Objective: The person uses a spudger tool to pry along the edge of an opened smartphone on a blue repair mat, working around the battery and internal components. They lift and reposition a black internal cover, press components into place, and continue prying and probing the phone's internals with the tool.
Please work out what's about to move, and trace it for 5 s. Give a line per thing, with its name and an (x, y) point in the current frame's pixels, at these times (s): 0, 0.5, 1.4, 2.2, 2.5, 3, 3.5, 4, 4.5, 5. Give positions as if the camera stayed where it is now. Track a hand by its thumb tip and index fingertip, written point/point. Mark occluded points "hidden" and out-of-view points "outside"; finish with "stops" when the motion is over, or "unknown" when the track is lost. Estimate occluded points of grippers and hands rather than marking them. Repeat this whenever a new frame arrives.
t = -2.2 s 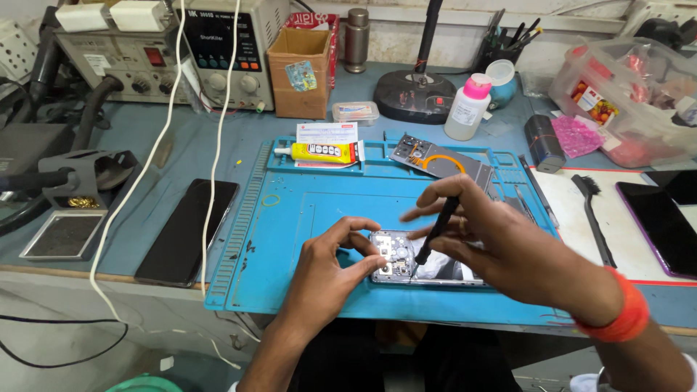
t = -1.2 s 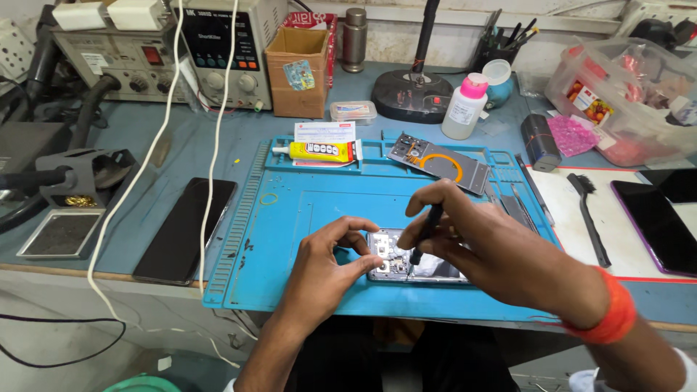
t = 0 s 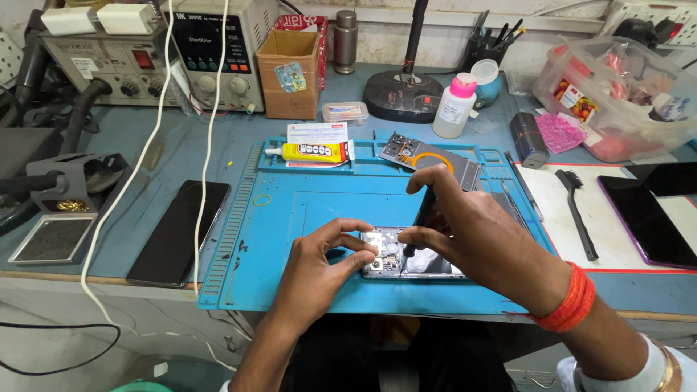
black precision screwdriver: (420, 219) (424, 215) (401, 208) (384, 224) (382, 225) (379, 228) (388, 223) (384, 227) (403, 208) (433, 189)
left hand: (373, 254)/(370, 230) (376, 264)/(372, 232) (376, 266)/(371, 229) (356, 234)/(352, 218) (345, 226)/(345, 215) (318, 212)/(330, 205) (268, 169)/(267, 164) (283, 188)/(280, 188) (305, 191)/(301, 188) (381, 241)/(377, 196)
right hand: (409, 239)/(416, 195) (409, 231)/(420, 181) (394, 225)/(398, 165) (379, 239)/(363, 188) (366, 241)/(360, 200) (362, 240)/(358, 202) (372, 235)/(381, 200) (374, 245)/(369, 205) (391, 226)/(395, 177) (428, 196)/(445, 146)

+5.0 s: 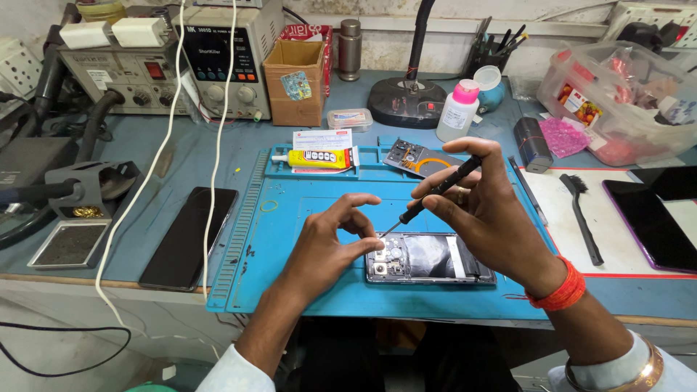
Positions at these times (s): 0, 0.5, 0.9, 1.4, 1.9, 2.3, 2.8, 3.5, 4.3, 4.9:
black precision screwdriver: (435, 195) (441, 194) (439, 194) (428, 202) (421, 200) (424, 202) (429, 203) (426, 202) (449, 196) (523, 188)
left hand: (384, 246)/(380, 202) (395, 247)/(394, 206) (406, 247)/(404, 206) (387, 228)/(381, 194) (384, 279)/(378, 208) (378, 294)/(378, 214) (380, 291)/(380, 217) (380, 292)/(380, 215) (379, 291)/(377, 218) (378, 256)/(367, 212)
right hand: (430, 202)/(446, 153) (434, 203)/(448, 150) (433, 206)/(444, 150) (422, 213)/(429, 159) (412, 207)/(408, 153) (414, 207)/(409, 155) (418, 211)/(422, 162) (418, 212)/(423, 165) (439, 197)/(464, 147) (516, 184)/(566, 152)

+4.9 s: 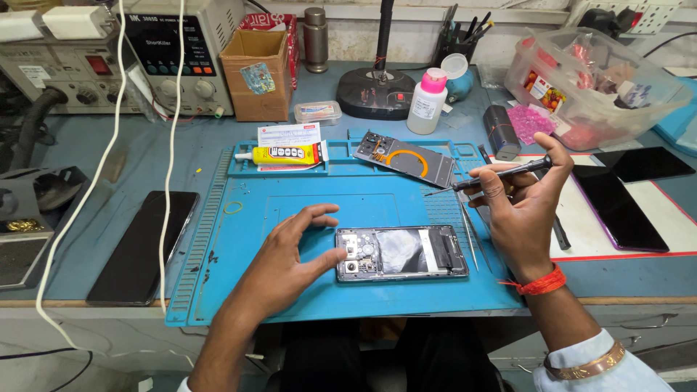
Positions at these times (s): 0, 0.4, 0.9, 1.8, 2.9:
black precision screwdriver: (490, 177) (488, 180) (488, 182) (426, 192) (359, 186)
left hand: (346, 256)/(334, 210) (263, 201)/(274, 185) (272, 210)/(268, 206) (342, 229)/(343, 192) (323, 212)/(316, 181)
right hand: (483, 174)/(530, 140) (480, 177)/(525, 141) (478, 177)/(525, 142) (422, 197)/(464, 144) (353, 194)/(362, 133)

